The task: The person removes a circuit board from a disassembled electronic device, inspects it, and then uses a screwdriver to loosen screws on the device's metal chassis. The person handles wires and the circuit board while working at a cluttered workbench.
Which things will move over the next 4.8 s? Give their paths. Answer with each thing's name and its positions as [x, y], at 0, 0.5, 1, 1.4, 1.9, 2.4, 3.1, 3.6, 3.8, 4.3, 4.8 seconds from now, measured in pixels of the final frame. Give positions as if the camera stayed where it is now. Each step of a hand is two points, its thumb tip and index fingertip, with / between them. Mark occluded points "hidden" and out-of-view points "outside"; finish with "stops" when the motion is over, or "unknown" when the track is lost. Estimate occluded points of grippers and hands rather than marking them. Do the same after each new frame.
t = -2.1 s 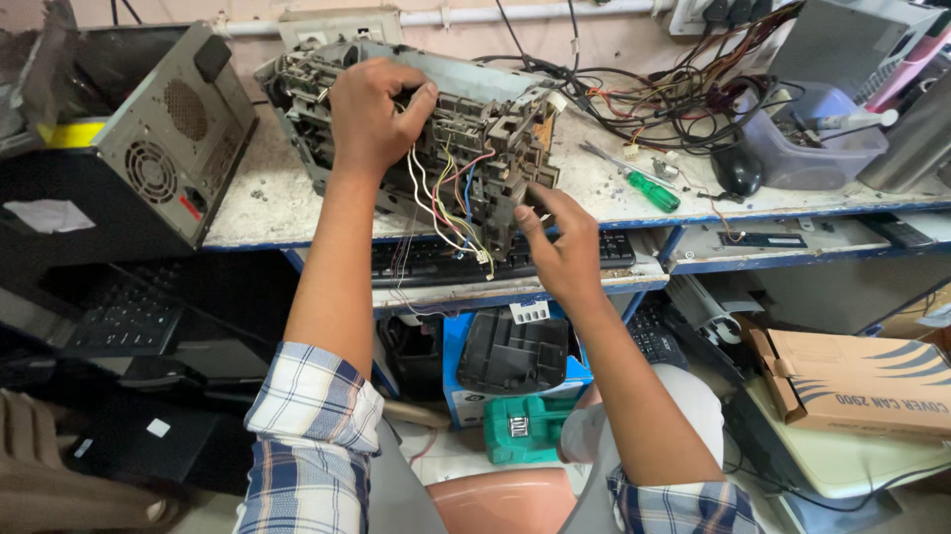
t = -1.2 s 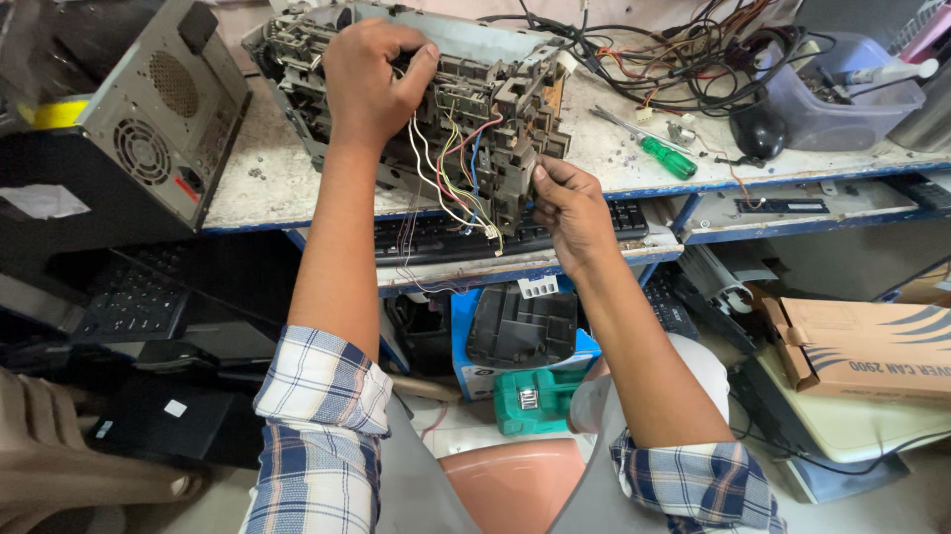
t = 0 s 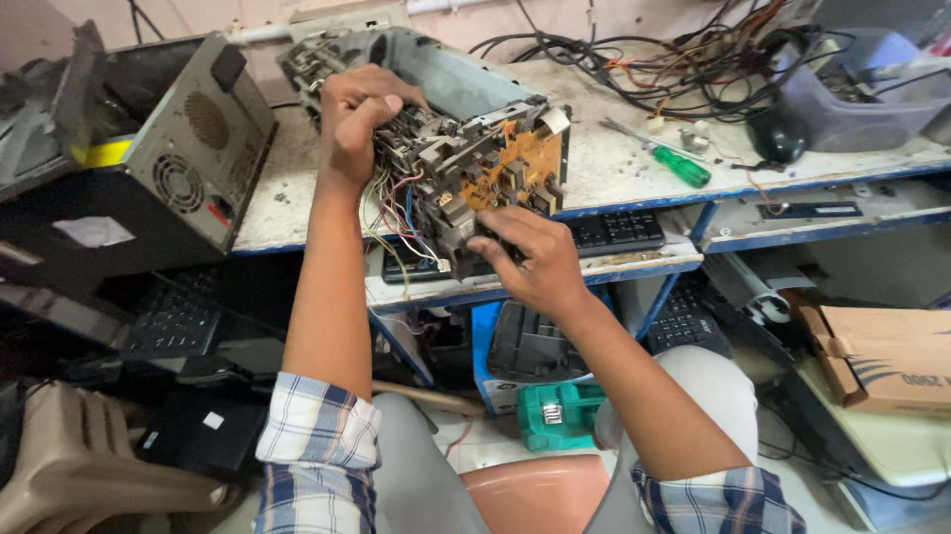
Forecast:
gray metal printer chassis: [423, 126] [404, 124] [397, 117] [400, 119] [405, 121] [389, 123] [394, 122] [398, 131] [403, 133] [420, 137] [420, 137]
yellow and green circuit board: [513, 178] [410, 193] [356, 168] [370, 177] [385, 189] [334, 197] [351, 192] [397, 204] [405, 253] [445, 251] [487, 256]
left hand: [389, 114]/[419, 101] [390, 115]/[412, 113] [392, 110]/[413, 111] [395, 110]/[412, 114] [395, 110]/[414, 112] [392, 105]/[410, 108] [393, 111]/[412, 113] [397, 110]/[412, 112] [401, 108]/[415, 113] [491, 304]/[457, 280] [513, 303]/[495, 280]
right hand: [476, 244]/[481, 218] [486, 194]/[484, 156] [474, 188]/[467, 144] [478, 197]/[472, 153] [469, 171]/[474, 152] [463, 150]/[464, 141] [467, 163]/[466, 152] [493, 158]/[491, 146] [485, 194]/[476, 185] [490, 182]/[478, 176] [571, 174]/[564, 163]

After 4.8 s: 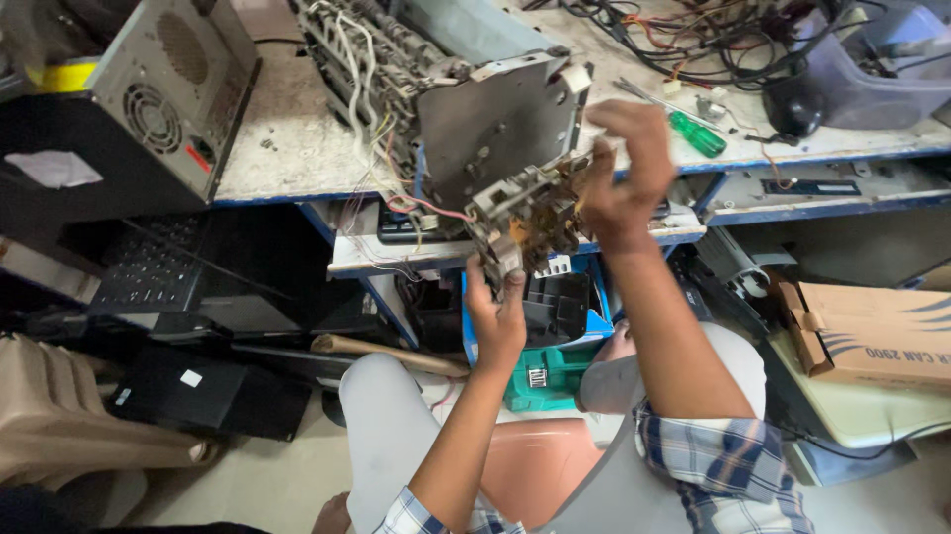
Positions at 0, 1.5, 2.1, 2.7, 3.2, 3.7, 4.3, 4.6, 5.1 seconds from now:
gray metal printer chassis: [453, 86] [453, 86] [404, 42] [408, 45] [424, 48] [458, 69] [444, 65] [445, 62] [429, 72]
yellow and green circuit board: [538, 215] [728, 148] [873, 19] [900, 2] [903, 6] outside stops
left hand: [522, 271]/[500, 246] [573, 226]/[576, 183] [459, 84]/[455, 57] [457, 88]/[452, 55] [452, 89]/[458, 56] [465, 57]/[460, 33] [433, 33]/[454, 46] [432, 24]/[454, 42] [419, 35]/[444, 44]
right hand: [600, 133]/[594, 120] [791, 129]/[761, 118] outside/[936, 23] outside outside [517, 187]/[529, 160] [498, 174]/[489, 162] [512, 180]/[515, 166] [741, 88]/[792, 51]

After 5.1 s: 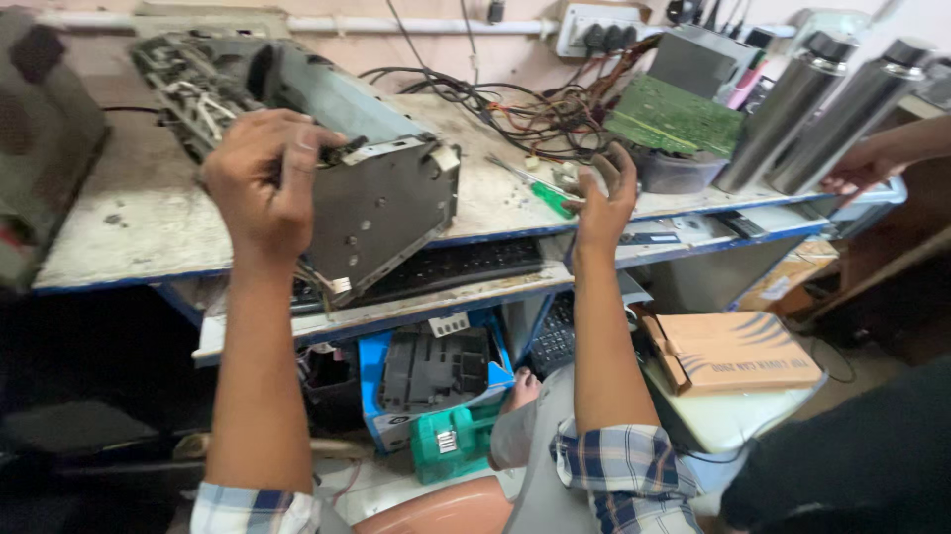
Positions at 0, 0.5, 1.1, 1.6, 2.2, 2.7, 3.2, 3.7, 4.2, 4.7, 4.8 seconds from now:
gray metal printer chassis: [319, 156] [316, 136] [329, 141] [296, 149] stops
yellow and green circuit board: [673, 119] [666, 113] [688, 107] [639, 91] [543, 160] [496, 171] [581, 191] [616, 186] [644, 187] [653, 181] [625, 197]
left hand: [308, 130]/[332, 136] [318, 121]/[339, 136] [317, 123]/[337, 126] [473, 152]/[443, 97] [434, 105]/[419, 107] [435, 78]/[410, 82] [431, 69]/[404, 96] [431, 69]/[399, 99] [430, 70]/[403, 94] [435, 80]/[415, 89] [426, 99]/[406, 105]
right hand: [581, 172]/[612, 147] [659, 144]/[646, 145] [681, 150]/[674, 150] [672, 165]/[658, 131] [631, 182]/[599, 160] [623, 193]/[579, 160] [589, 204]/[560, 177] [578, 219]/[560, 208] [583, 214]/[567, 198] [585, 200]/[579, 180] [583, 207]/[581, 186]

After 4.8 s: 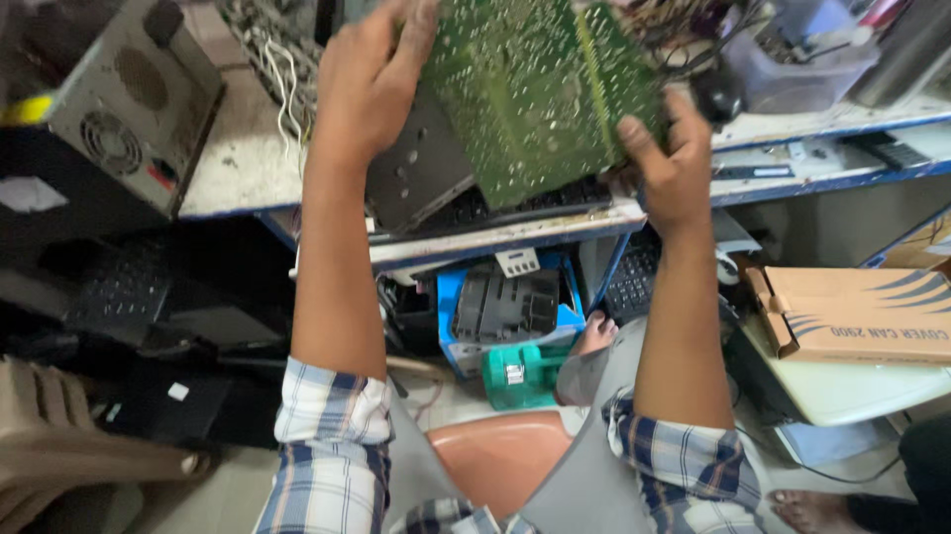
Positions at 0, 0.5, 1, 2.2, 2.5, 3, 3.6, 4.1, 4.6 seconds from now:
yellow and green circuit board: [538, 86] [540, 78] [488, 86] [565, 3] [546, 15] [515, 118] [555, 86] [571, 37] [506, 46]
left hand: [431, 14]/[422, 25] outside/[410, 30] outside [472, 68]/[455, 45] [449, 55]/[438, 29] [440, 70]/[428, 46] [440, 3]/[427, 13] [462, 27]/outside [443, 23]/outside
right hand: [621, 123]/[625, 100] [636, 124]/[660, 108] [539, 173]/[637, 57] [578, 115]/[564, 71] [589, 169]/[548, 98] [640, 122]/[563, 114] [676, 109]/[602, 82] [665, 135]/[584, 80] [587, 140]/[531, 95]

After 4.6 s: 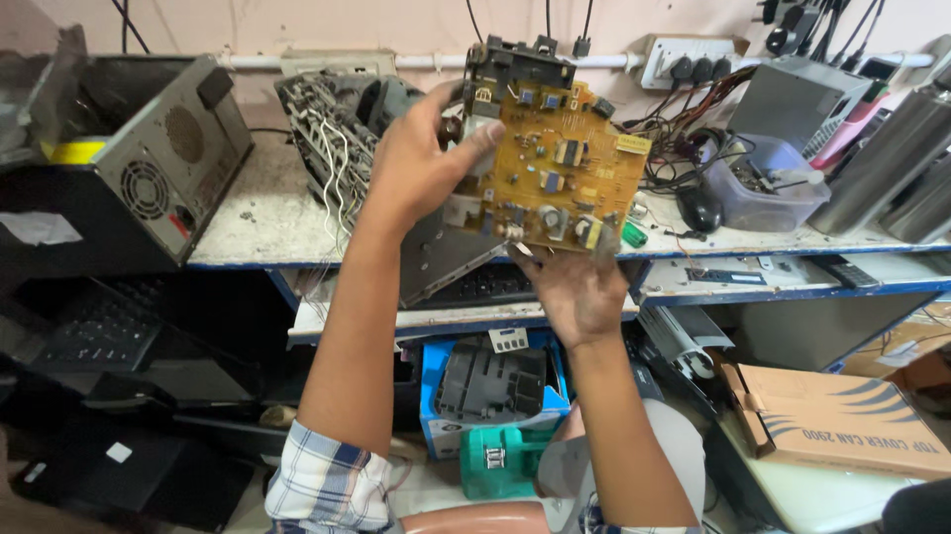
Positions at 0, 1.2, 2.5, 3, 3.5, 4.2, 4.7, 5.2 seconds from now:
yellow and green circuit board: [550, 156] [543, 172] [526, 205] [532, 207] [525, 206] stops
left hand: [503, 132]/[468, 88] [495, 90]/[476, 111] [492, 109]/[480, 130] [495, 109]/[484, 124] [488, 110]/[476, 127] [488, 109]/[472, 135] [490, 109]/[471, 138] [491, 110]/[470, 142]
right hand: [615, 239]/[561, 195] [573, 259]/[581, 217] [558, 256]/[627, 189] [559, 253]/[620, 194] [554, 254]/[616, 195] [553, 255]/[615, 196] stops

